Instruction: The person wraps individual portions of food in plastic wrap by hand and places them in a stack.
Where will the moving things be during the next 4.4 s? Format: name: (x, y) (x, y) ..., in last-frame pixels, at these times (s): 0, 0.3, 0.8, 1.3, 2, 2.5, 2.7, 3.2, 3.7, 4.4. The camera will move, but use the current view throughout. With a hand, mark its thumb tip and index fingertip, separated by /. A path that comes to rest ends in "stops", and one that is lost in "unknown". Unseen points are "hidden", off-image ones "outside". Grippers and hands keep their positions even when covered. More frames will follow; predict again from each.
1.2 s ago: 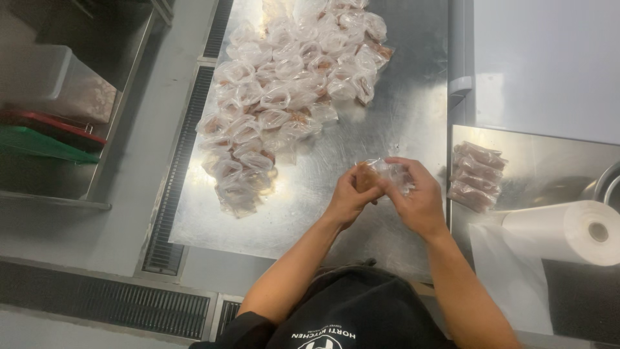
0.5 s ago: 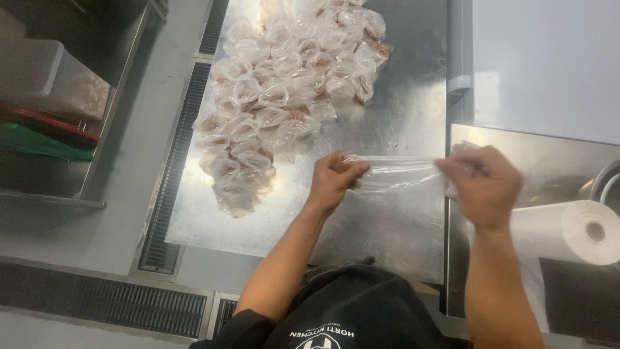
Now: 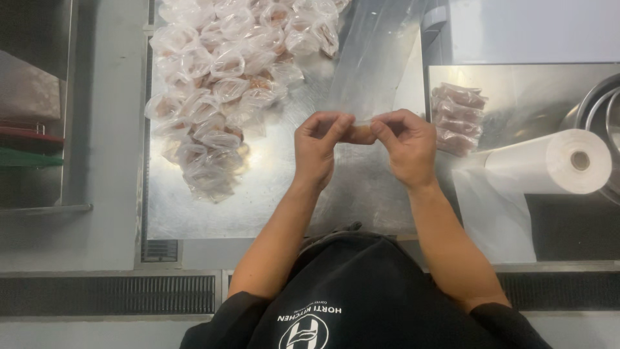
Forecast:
clear plastic bag with brown food portion: (361, 128) (365, 126) (362, 132) (353, 162) (352, 165) (351, 167) (349, 162) (347, 154) stops
left hand: (347, 120)/(349, 119) (358, 132)/(352, 121) (352, 128)/(350, 122) (350, 151)/(348, 149) (343, 157)/(339, 155) (340, 184)/(341, 169) (339, 167)/(337, 164) (339, 167)/(340, 159) (342, 162)/(338, 153) (343, 163)/(338, 153)
right hand: (370, 129)/(371, 122) (368, 135)/(370, 128) (365, 138)/(371, 120) (439, 77)/(444, 55) (354, 166)/(353, 161) (355, 186)/(356, 170) (358, 167)/(359, 157) (354, 165)/(356, 156) (353, 163)/(357, 154) (355, 159)/(356, 153)

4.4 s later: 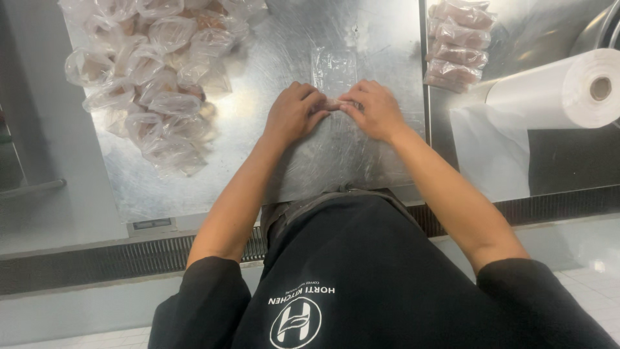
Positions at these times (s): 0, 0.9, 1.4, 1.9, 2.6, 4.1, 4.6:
clear plastic bag with brown food portion: (333, 102) (332, 99) (336, 91) (461, 7) (469, 9) stops
clear plastic bag with brown food portion: hidden hidden hidden hidden (230, 91) (287, 73) (335, 97)
left hand: (326, 114)/(320, 103) (324, 105)/(319, 97) (324, 82)/(321, 78) (244, 89)/(229, 78) (233, 69)/(223, 76) (282, 62)/(276, 76) (320, 77)/(319, 80)
right hand: (340, 108)/(340, 101) (341, 105)/(343, 96) (335, 99)/(338, 83) (476, 17)/(475, 10) (361, 81)/(365, 56) (530, 15)/(528, 1) (348, 101)/(347, 90)

